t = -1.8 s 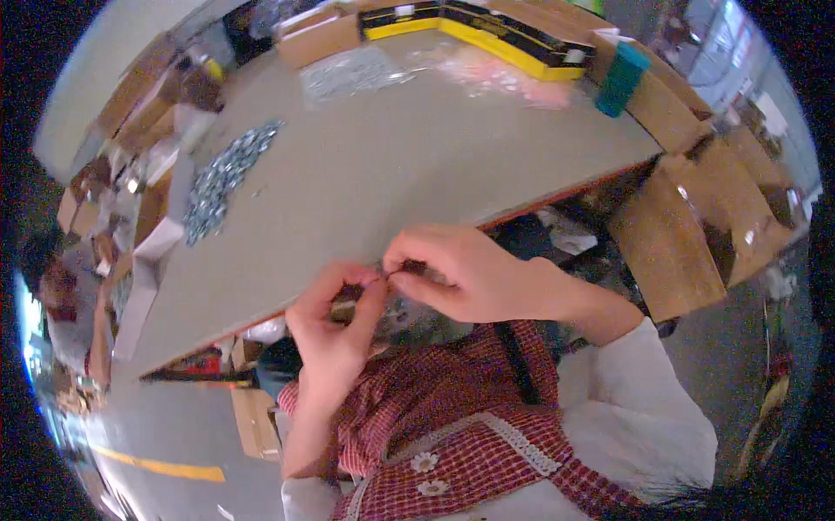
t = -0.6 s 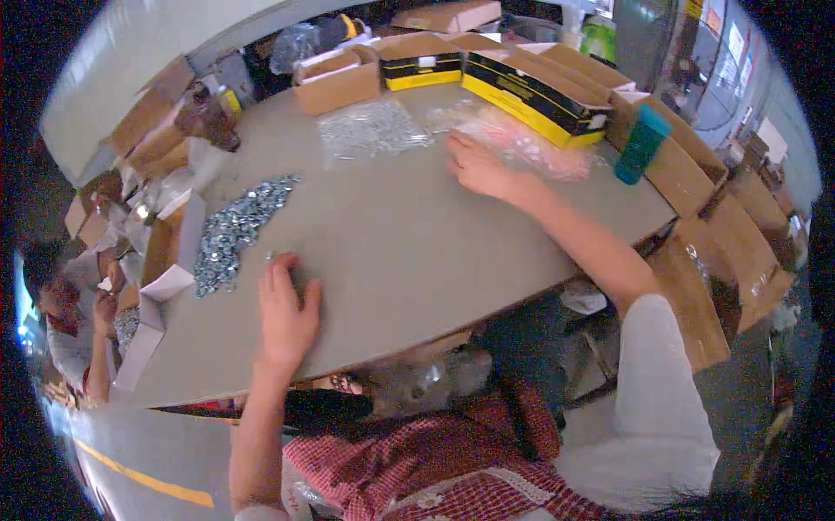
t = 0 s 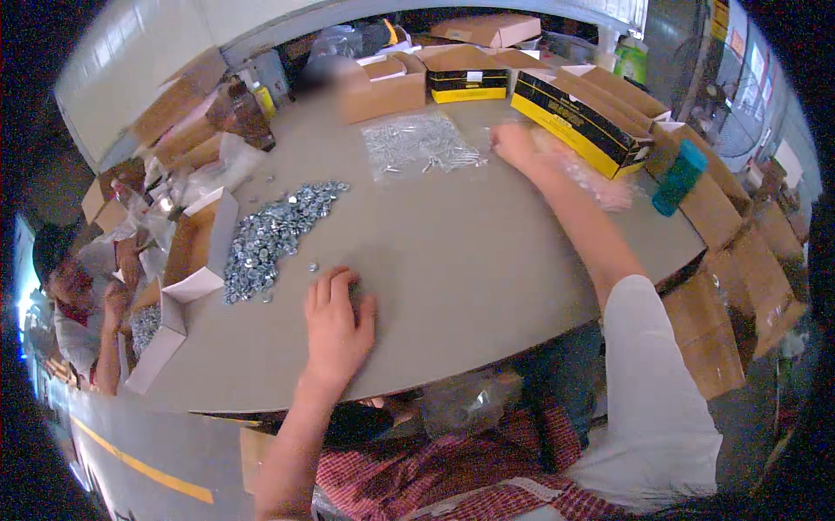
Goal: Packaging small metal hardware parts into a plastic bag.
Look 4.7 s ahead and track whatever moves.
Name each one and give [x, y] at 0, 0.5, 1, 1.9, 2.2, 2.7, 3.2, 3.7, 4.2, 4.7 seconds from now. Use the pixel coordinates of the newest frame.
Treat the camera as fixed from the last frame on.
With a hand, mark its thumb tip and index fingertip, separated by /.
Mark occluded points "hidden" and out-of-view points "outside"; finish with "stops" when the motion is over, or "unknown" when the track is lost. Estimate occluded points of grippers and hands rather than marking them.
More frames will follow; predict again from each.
small clear zip bag: [493, 141] [452, 180] [435, 227] [417, 240] [412, 249] [403, 252] [408, 242] [406, 250] [417, 254] [420, 244]
left hand: [365, 303]/[350, 274] [375, 290]/[356, 251] [424, 231]/[414, 232] [393, 235]/[390, 228] [418, 245]/[421, 254] [408, 244]/[405, 249] [402, 234]/[404, 240] [403, 247]/[401, 247] [404, 250]/[403, 250] [412, 258]/[401, 260]
right hand: [497, 142]/[492, 137] [452, 162]/[455, 160] [440, 228]/[433, 218] [426, 254]/[438, 253] [412, 270]/[426, 261] [415, 263]/[405, 236] [417, 238]/[412, 234] [412, 264]/[404, 242] [426, 249]/[425, 245] [433, 244]/[439, 236]

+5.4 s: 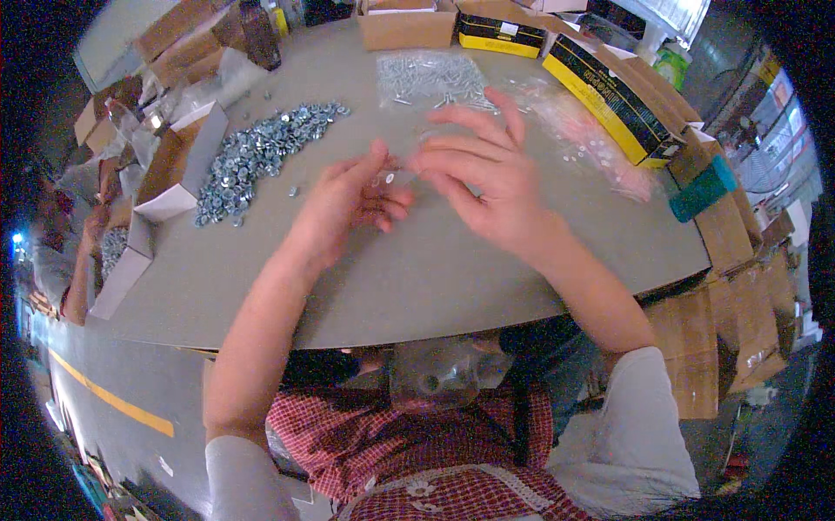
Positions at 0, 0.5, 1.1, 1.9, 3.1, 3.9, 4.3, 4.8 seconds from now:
small clear zip bag: [395, 173] [371, 183] [313, 403] hidden hidden hidden hidden hidden
handful of metal nuts: hidden hidden [299, 145] [353, 180] [390, 225] hidden hidden hidden
left hand: [382, 154]/[392, 171] [341, 177]/[329, 159] [312, 385]/[302, 391] [467, 380]/[453, 364] [467, 373]/[442, 347] [457, 364]/[436, 352] [453, 363]/[434, 353] [449, 364]/[434, 351]
right hand: [431, 184]/[417, 170] [400, 233]/[379, 201] [306, 180]/[307, 138] [369, 183]/[351, 164] [381, 206]/[376, 228] [477, 129]/[507, 105] [480, 120]/[500, 100] [418, 155]/[429, 121]

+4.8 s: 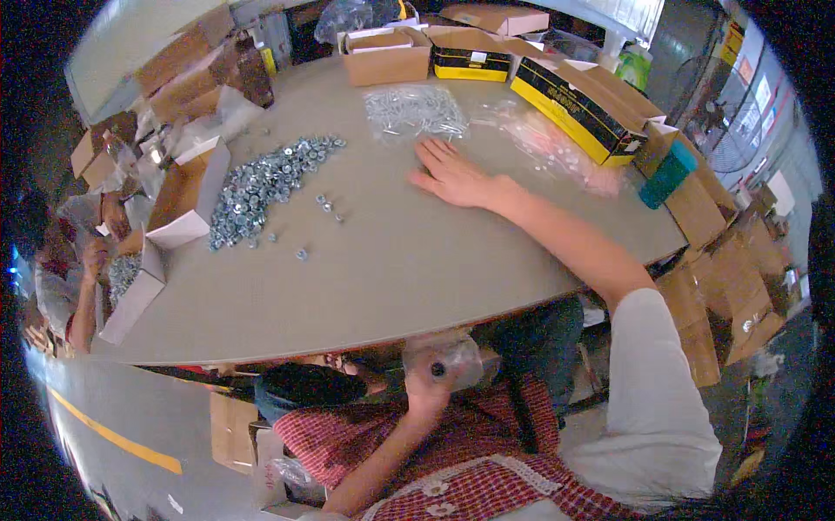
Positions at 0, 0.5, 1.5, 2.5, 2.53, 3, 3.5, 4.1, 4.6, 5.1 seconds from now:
small clear zip bag: hidden hidden hidden hidden hidden hidden hidden [397, 412] [413, 373] [429, 363]
handful of metal screws: hidden [433, 131] [451, 176] [449, 197] [448, 197] [456, 334] [462, 367] [442, 373] [419, 379] [435, 371]
left hand: [456, 366]/[441, 355] [467, 367]/[450, 355] [467, 366]/[449, 356] [468, 368]/[452, 360] [469, 368]/[453, 361] [466, 365]/[448, 355] [458, 362]/[441, 355] [412, 425]/[395, 389] [380, 352]/[381, 354] [400, 334]/[401, 343]
right hand: [413, 179]/[419, 148] [400, 160]/[426, 137] [457, 182]/[454, 165] [460, 197]/[440, 191] [460, 198]/[440, 192] [472, 316]/[453, 315] [491, 365]/[479, 362] [420, 424]/[415, 418] [437, 354]/[433, 338] [451, 342]/[454, 332]

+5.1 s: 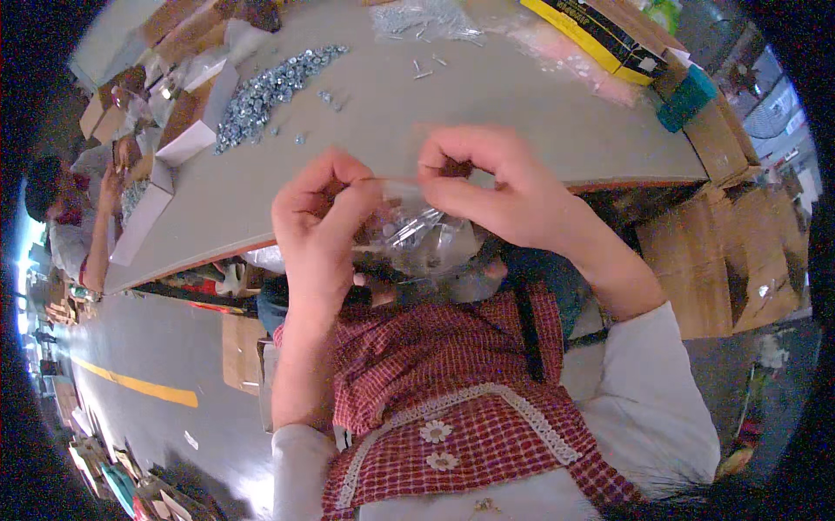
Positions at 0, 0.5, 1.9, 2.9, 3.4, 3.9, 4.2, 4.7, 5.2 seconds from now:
small clear zip bag: [404, 219] [656, 185] hidden hidden hidden hidden hidden hidden hidden
small clear zip bag: hidden hidden [455, 186] [431, 223] [435, 224] [434, 229] [433, 226] [424, 236] [429, 243]
handful of metal screws: [411, 228] [654, 186] hidden hidden hidden hidden hidden hidden hidden
left hand: [374, 185]/[375, 194] [366, 163]/[366, 164] [451, 198]/[441, 177] [441, 236]/[424, 229] [427, 224]/[422, 222] [435, 227]/[432, 235] [431, 231]/[436, 228] [425, 237]/[422, 229] [430, 243]/[424, 241]
right hand: [428, 195]/[434, 189] [682, 196]/[675, 194] [487, 214]/[486, 202] [449, 254]/[462, 238] [446, 249]/[451, 217] [449, 244]/[440, 223] [451, 237]/[438, 220] [444, 252]/[428, 213] [454, 251]/[457, 236]

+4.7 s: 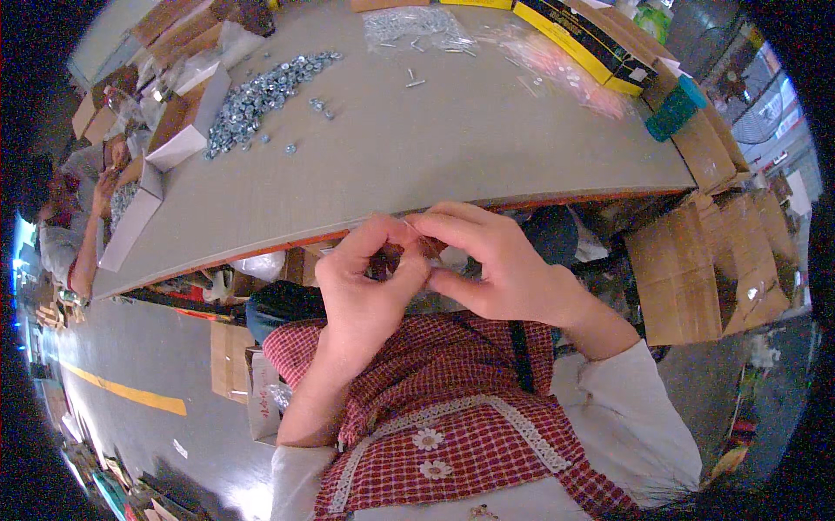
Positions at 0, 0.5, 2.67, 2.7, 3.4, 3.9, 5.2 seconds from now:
small clear zip bag: [412, 247] [418, 254] [386, 201] [381, 195] hidden hidden hidden
handful of metal nuts: [320, 108] [320, 108] [320, 108] [320, 108] [318, 102] [389, 169] hidden
left hand: [413, 248]/[411, 240] [418, 254]/[413, 252] [349, 212]/[339, 199] [341, 209]/[326, 191] [408, 295]/[387, 284] [467, 291]/[444, 260] [455, 273]/[437, 260]
right hand: [433, 263]/[417, 224] [442, 262]/[445, 246] [470, 273]/[443, 232] [468, 267]/[443, 225] [301, 117]/[303, 111] [381, 183]/[372, 184] [441, 82]/[452, 63]

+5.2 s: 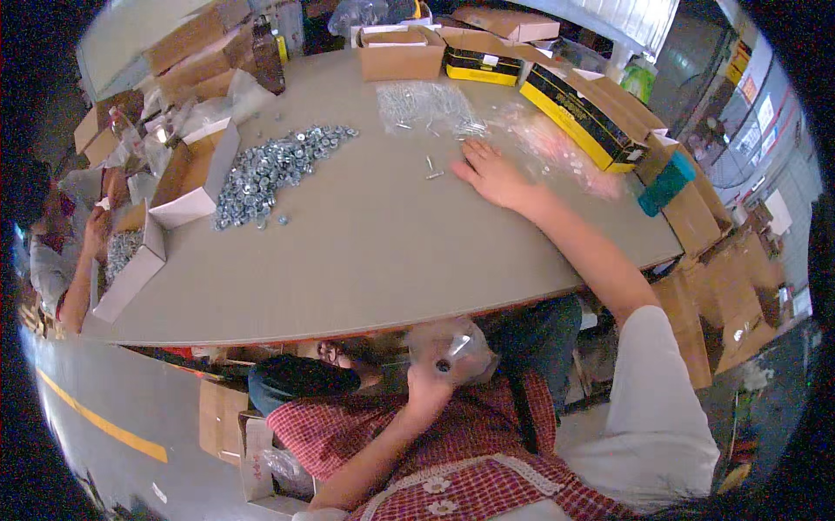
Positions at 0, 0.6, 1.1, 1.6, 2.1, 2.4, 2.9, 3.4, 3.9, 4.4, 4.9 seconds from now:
small clear zip bag: hidden hidden hidden hidden [433, 369] [431, 406] [424, 390] [435, 391] [631, 260] hidden hidden
small clear zip bag: hidden hidden hidden hidden hidden hidden hidden hidden hidden [554, 176] [464, 292]
handful of metal screws: [467, 146] [427, 168] [479, 333] hidden hidden hidden [427, 398] [556, 320] [629, 260] hidden hidden
left hand: [469, 358]/[450, 345] [469, 362]/[451, 350] [480, 359]/[463, 350] [459, 339]/[452, 325] [441, 380]/[427, 366] [450, 415]/[430, 377] [395, 375]/[390, 363] [428, 379]/[429, 373] [368, 275]/[371, 279] [363, 273]/[362, 272] [435, 294]/[430, 279]
right hand: [459, 170]/[467, 148] [417, 149]/[407, 159] [466, 321]/[469, 323] [474, 387]/[452, 353] [467, 384]/[444, 361] [440, 414]/[413, 408] [436, 366]/[433, 355] [456, 383]/[460, 369] [647, 274]/[644, 273] [549, 199]/[555, 181] [489, 292]/[487, 283]

